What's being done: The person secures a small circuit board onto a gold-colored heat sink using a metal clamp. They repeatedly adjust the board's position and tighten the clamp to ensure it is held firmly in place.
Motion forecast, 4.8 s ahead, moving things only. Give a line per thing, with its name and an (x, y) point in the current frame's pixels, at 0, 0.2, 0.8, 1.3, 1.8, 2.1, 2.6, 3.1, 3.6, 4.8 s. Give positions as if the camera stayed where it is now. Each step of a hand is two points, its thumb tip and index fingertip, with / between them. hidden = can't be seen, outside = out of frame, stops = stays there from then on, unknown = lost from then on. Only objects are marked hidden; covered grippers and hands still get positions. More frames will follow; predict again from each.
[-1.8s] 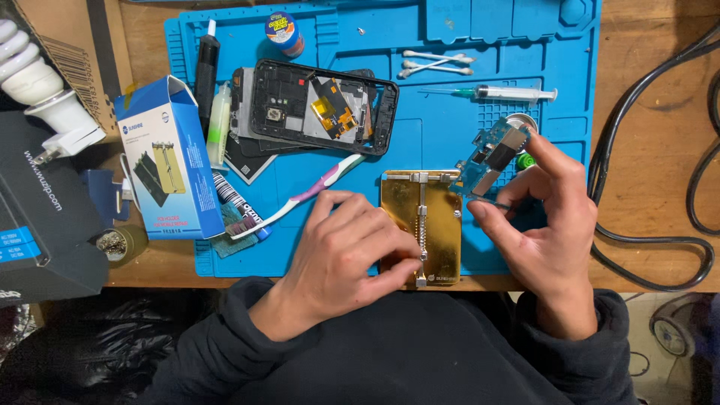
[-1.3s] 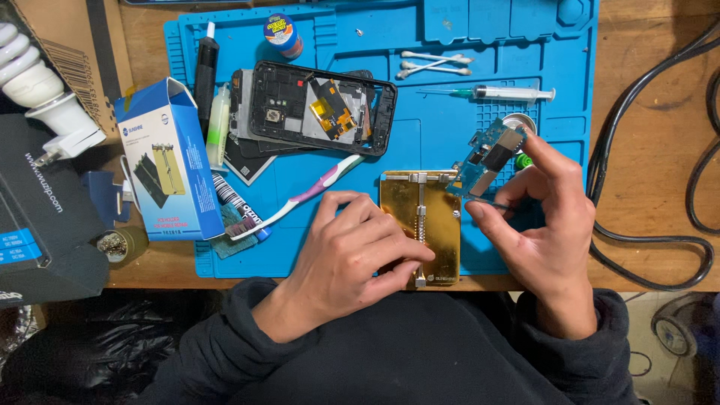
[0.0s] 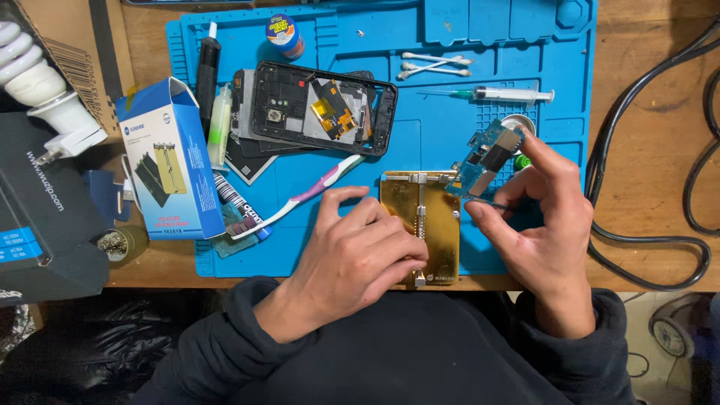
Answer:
small blue circuit board: (487, 162) (487, 161) (491, 160) (482, 158) (435, 181) (436, 178) (435, 181) (431, 183) (434, 181) (429, 194)
left hand: (422, 254)/(418, 254) (426, 253)/(416, 257) (430, 277)/(413, 216) (435, 272)/(422, 203) (432, 265)/(420, 213) (431, 258)/(408, 212) (430, 255)/(410, 211) (434, 259)/(408, 170) (434, 258)/(413, 186) (436, 262)/(399, 171)
right hand: (470, 204)/(525, 140) (471, 204)/(525, 140) (476, 204)/(527, 138) (473, 202)/(517, 134) (444, 207)/(464, 147) (441, 214)/(464, 142) (443, 213)/(462, 145) (442, 216)/(456, 149) (445, 217)/(461, 139) (442, 226)/(448, 159)

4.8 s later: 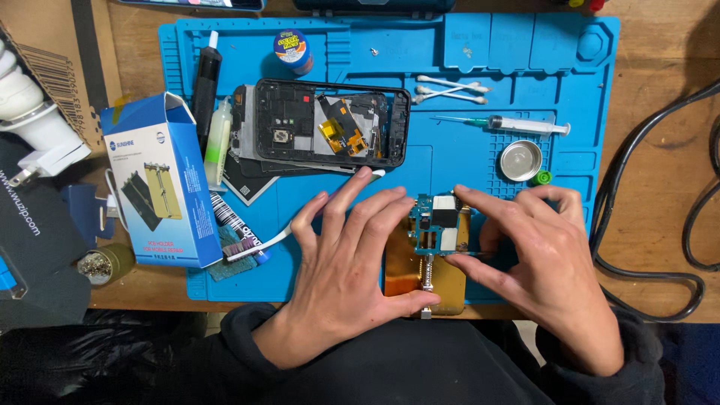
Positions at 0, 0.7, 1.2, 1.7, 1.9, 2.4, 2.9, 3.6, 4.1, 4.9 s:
small blue circuit board: (436, 224) (435, 217) (433, 214) (433, 228) (432, 233) (432, 245) (431, 246) (433, 248) (436, 240) (436, 226)
left hand: (443, 297)/(409, 201) (447, 301)/(408, 193) (447, 299)/(405, 189) (447, 299)/(406, 207) (447, 297)/(410, 211) (447, 299)/(407, 224) (445, 301)/(408, 226) (444, 302)/(410, 228) (445, 305)/(411, 220) (444, 309)/(413, 205)
right hand: (448, 256)/(459, 189) (447, 251)/(459, 186) (443, 247)/(456, 180) (443, 262)/(454, 194) (442, 271)/(455, 202) (442, 277)/(457, 210) (441, 280)/(456, 214) (440, 284)/(463, 225) (440, 276)/(465, 216) (443, 263)/(464, 198)

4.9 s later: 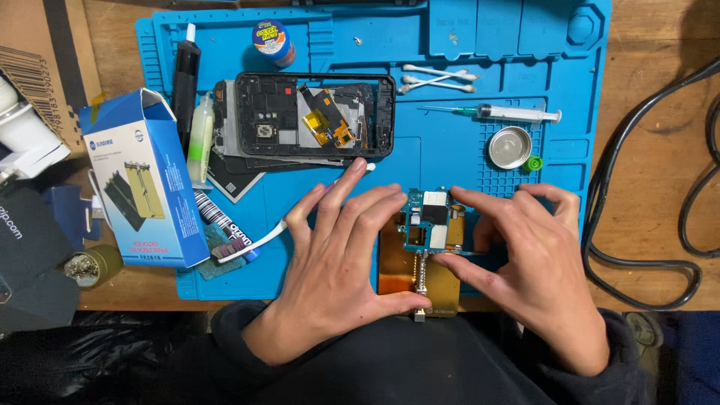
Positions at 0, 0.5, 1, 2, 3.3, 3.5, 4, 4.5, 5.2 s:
small blue circuit board: (428, 220) (428, 220) (428, 219) (448, 204) (511, 186) (516, 187) (512, 184) (510, 187) (433, 230)
left hand: (436, 305)/(402, 199) (439, 306)/(402, 198) (437, 306)/(401, 197) (426, 306)/(404, 195) (433, 298)/(432, 295) (437, 296)/(424, 297) (433, 335)/(428, 295) (432, 336)/(428, 250) (427, 332)/(414, 239)
right hand: (436, 258)/(455, 191) (455, 236)/(460, 209) (459, 218)/(472, 211) (456, 245)/(470, 239) (490, 229)/(507, 231) (491, 229)/(508, 234) (488, 225)/(506, 229) (485, 228)/(503, 234) (447, 262)/(461, 255)

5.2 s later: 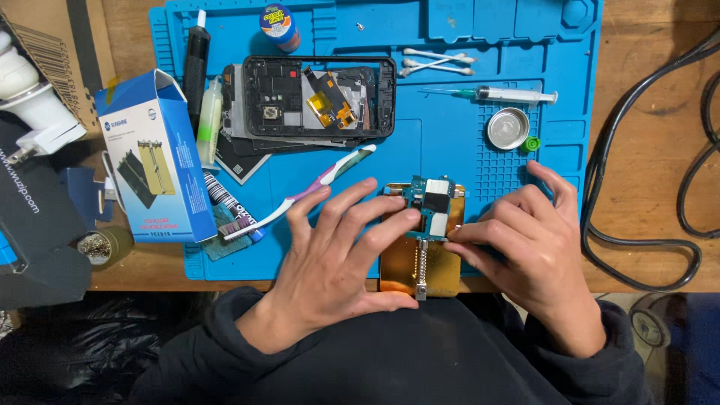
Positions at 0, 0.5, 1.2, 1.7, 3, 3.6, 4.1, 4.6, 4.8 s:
small blue circuit board: (430, 208) (428, 215) (430, 215) (427, 215) (431, 224) stops
left hand: (424, 305)/(410, 213) (424, 316)/(418, 199) (427, 305)/(416, 209) (427, 305)/(415, 210) (420, 303)/(425, 227) (423, 300)/(423, 228) (423, 302)/(422, 218) stops
right hand: (443, 238)/(457, 232) (444, 242)/(456, 235) (445, 244)/(458, 236) (441, 248)/(455, 235) (444, 259)/(470, 258) (443, 255)/(477, 253) (440, 250)/(470, 248) (444, 266)/(466, 239) (444, 255)/(461, 242)

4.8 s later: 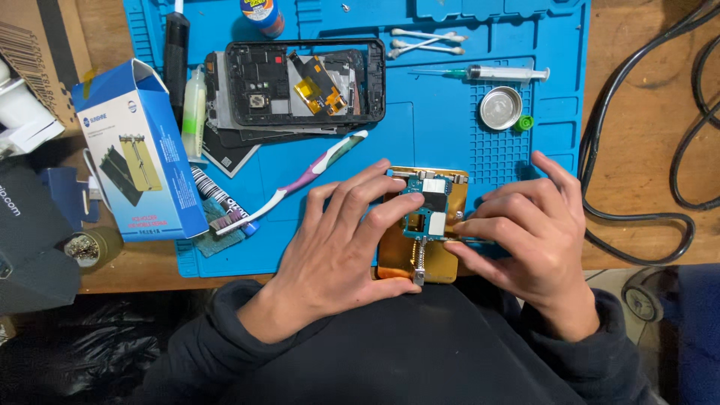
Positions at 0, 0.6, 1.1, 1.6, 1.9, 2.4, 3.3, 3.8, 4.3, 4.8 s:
right hand: (443, 239)/(459, 225) (447, 232)/(461, 234) (442, 245)/(455, 227) (441, 242)/(468, 233) (443, 243)/(465, 231) (456, 220)/(465, 180) (441, 241)/(455, 233) (443, 242)/(455, 243) stops

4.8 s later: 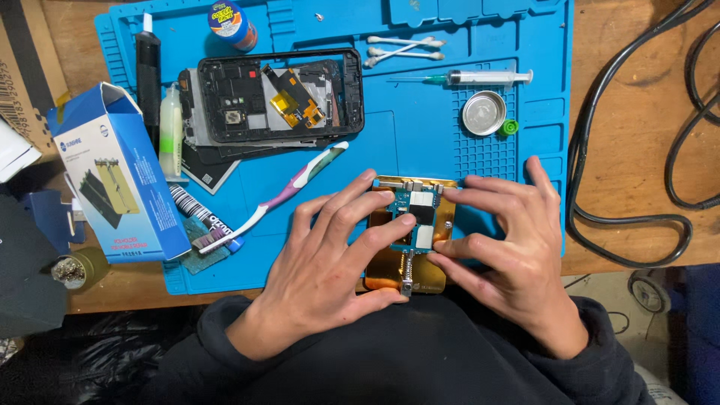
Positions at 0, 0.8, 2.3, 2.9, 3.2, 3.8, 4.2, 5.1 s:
left hand: (408, 297)/(411, 222) (409, 297)/(411, 220) (410, 299)/(398, 233) (412, 300)/(402, 226) (394, 252)/(401, 212) (398, 244)/(401, 226) (398, 244)/(401, 220) (416, 285)/(404, 221)
right hand: (427, 253)/(446, 253) (428, 251)/(452, 255) (431, 251)/(452, 247) (425, 250)/(445, 238) (425, 249)/(448, 217) (425, 251)/(435, 219) stops

